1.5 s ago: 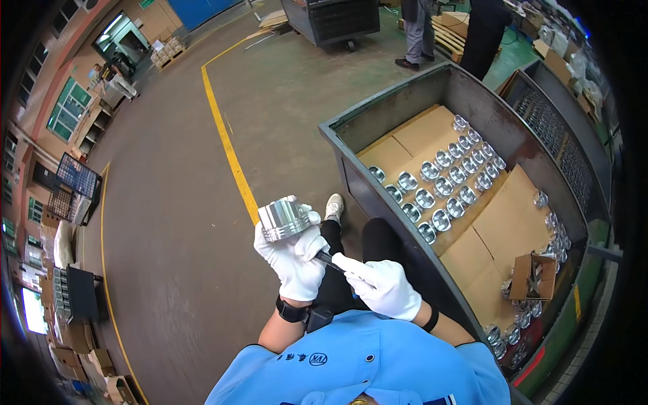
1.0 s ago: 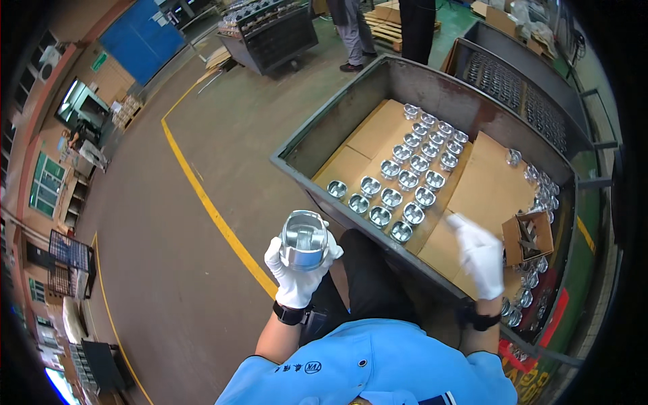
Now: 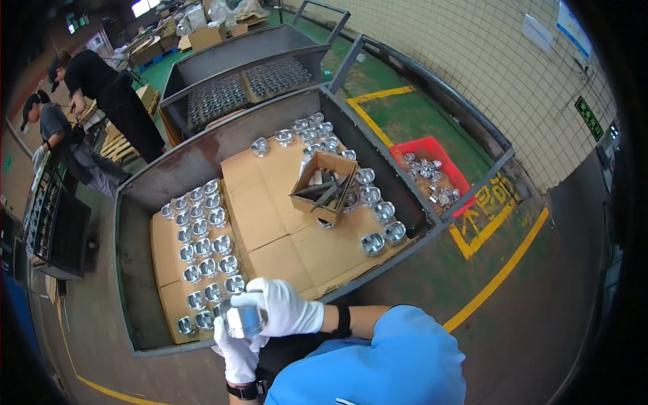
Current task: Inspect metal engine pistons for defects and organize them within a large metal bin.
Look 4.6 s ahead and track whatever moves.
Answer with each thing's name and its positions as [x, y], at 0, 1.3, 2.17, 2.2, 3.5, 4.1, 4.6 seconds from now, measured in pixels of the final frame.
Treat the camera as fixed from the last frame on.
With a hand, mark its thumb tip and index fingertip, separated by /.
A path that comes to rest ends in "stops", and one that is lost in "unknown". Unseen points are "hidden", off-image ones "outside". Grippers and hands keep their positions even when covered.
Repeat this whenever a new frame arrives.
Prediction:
small cardboard box of tools: [324, 187] [324, 187] [324, 187] [324, 187] [275, 200] [273, 212] [273, 212]
shiny metal piston: hidden hidden hidden hidden hidden [380, 214] [375, 237]
left hand: [210, 317]/[234, 302] [246, 337]/[225, 327] [256, 342]/[234, 331] [256, 343]/[234, 332] [246, 336]/[227, 329] [244, 338]/[225, 331] [248, 333]/[231, 327]
right hand: [247, 332]/[237, 299] [222, 281]/[206, 271] [255, 213]/[261, 209] [262, 206]/[269, 201] [275, 222]/[274, 213] [381, 225]/[380, 212] [371, 241]/[372, 228]

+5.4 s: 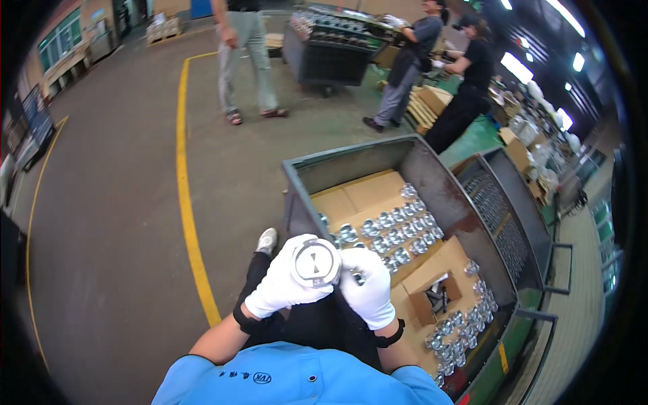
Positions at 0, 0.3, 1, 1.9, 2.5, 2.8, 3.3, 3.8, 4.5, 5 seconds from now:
shiny metal piston: [315, 262] [294, 284] [309, 284] [282, 286] [296, 279] [300, 279] [306, 289] [302, 287] stops
left hand: [329, 288]/[320, 243] [300, 308]/[303, 262] [315, 311]/[307, 258] [251, 283]/[292, 254] [287, 296]/[289, 248] [305, 307]/[291, 248] [308, 321]/[284, 248] [296, 299]/[289, 253] [304, 298]/[291, 254] [298, 302]/[296, 271]
right hand: [345, 266]/[341, 255] [320, 282]/[298, 286] [333, 282]/[314, 280] [312, 288]/[300, 269] [325, 296]/[334, 254] [316, 293]/[321, 257] [310, 293]/[323, 266] [305, 302]/[319, 266] [307, 297]/[312, 266] [309, 296]/[321, 255]

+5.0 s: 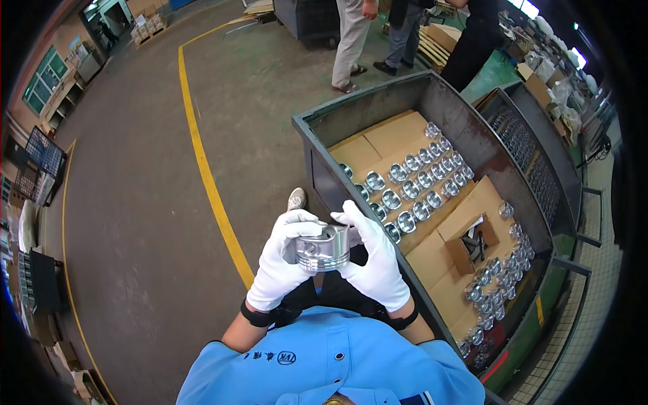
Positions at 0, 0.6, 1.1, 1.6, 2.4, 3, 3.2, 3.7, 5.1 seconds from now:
shiny metal piston: [322, 247] [327, 251] [323, 246] [303, 243] [297, 250] [315, 250] [317, 258] [318, 253] [303, 238]
left hand: [324, 264]/[317, 231] [326, 268]/[299, 207] [318, 280]/[316, 211] [290, 266]/[308, 210] [274, 263]/[308, 217] [322, 283]/[304, 217] [330, 286]/[311, 246] [328, 284]/[311, 219] [295, 250]/[297, 210]
right hand: [334, 257]/[342, 210] [333, 264]/[341, 228] [348, 249]/[339, 235] [315, 277]/[331, 220] [311, 287]/[325, 237] [314, 274]/[332, 216] [331, 263]/[332, 219] [323, 271]/[335, 221] [470, 248]/[470, 254]

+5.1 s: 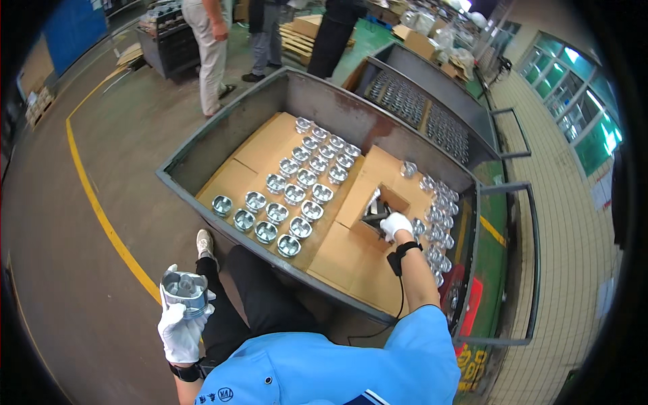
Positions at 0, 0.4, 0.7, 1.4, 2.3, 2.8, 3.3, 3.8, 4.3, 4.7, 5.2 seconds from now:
shiny metal piston: [185, 293] [195, 280] [189, 278] [159, 286] [157, 292] [176, 292] [189, 289] [180, 293] [165, 300] stops
long flat metal file: [376, 217] [401, 224] [418, 208] [297, 211] [185, 294] [185, 271] [190, 250] [220, 304] [192, 308] [193, 312] [187, 308]
left hand: [179, 308]/[174, 267] [170, 281]/[185, 259] [163, 280]/[181, 258] [162, 300]/[147, 269] [139, 283]/[156, 268] [160, 275]/[185, 279] [171, 291]/[180, 256] [150, 305]/[161, 264] [143, 317]/[154, 283] [133, 306]/[168, 288] [134, 310]/[160, 284]
right hand: [385, 223]/[388, 228] [405, 233]/[405, 231] [419, 224]/[417, 211] [297, 242]/[295, 212] [225, 307]/[200, 290] [193, 301]/[177, 266] [200, 289]/[192, 265] [257, 311]/[235, 296] [231, 316]/[208, 298] [230, 320]/[205, 299] [225, 320]/[202, 298]

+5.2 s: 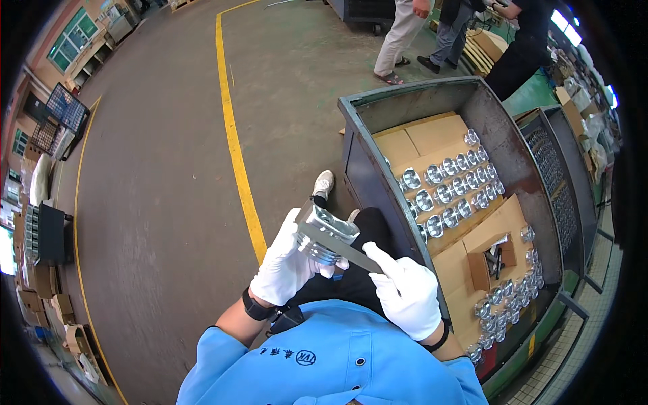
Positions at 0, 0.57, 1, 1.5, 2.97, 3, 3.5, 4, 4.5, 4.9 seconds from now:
shiny metal piston: [326, 234] [322, 230] [318, 221] [335, 221] [359, 243] [361, 247] [393, 233] [401, 156] [394, 160] [394, 169]
long flat metal file: [341, 248] [337, 247] [353, 245] [467, 235] hidden hidden hidden hidden hidden hidden
left hand: [289, 225]/[323, 209] [279, 216]/[319, 203] [277, 199]/[319, 201] [303, 200]/[343, 201] [358, 206]/[387, 235] [364, 211]/[390, 243] [386, 196]/[411, 235] [298, 223]/[315, 232] [303, 222]/[314, 227] [302, 223]/[312, 227]
right hand: [372, 279]/[372, 248] [370, 277]/[372, 245] [384, 276]/[384, 248] [470, 254]/[464, 248] [446, 255]/[447, 236] [428, 262]/[428, 242] [406, 239]/[403, 201] [393, 157]/[405, 153] [384, 166]/[386, 165] [380, 174]/[383, 173]

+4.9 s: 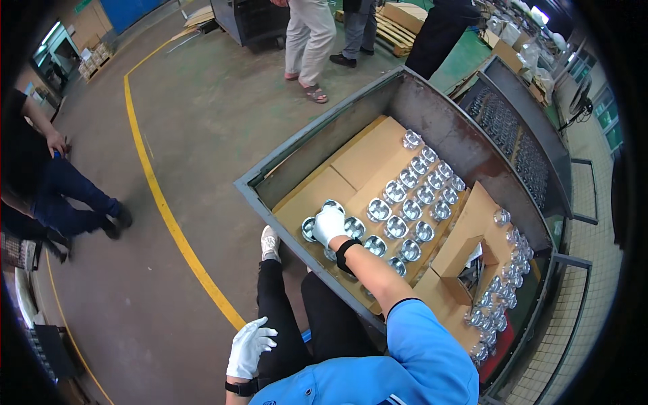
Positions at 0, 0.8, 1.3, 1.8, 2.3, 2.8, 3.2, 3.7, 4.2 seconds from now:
left hand: [252, 326]/[264, 321] [259, 329]/[270, 322] [261, 327]/[272, 319] [291, 326]/[298, 314] [304, 344]/[289, 324] [293, 337]/[282, 321] [278, 343]/[271, 333] [269, 373]/[260, 363] [283, 394]/[271, 376]
right hand: [319, 224]/[322, 220] [317, 208]/[324, 206] [329, 222]/[332, 217] [390, 346]/[400, 313] [387, 333]/[389, 315] [388, 336]/[396, 313] [384, 333]/[389, 315] [381, 327]/[385, 304] [390, 309]/[397, 302]

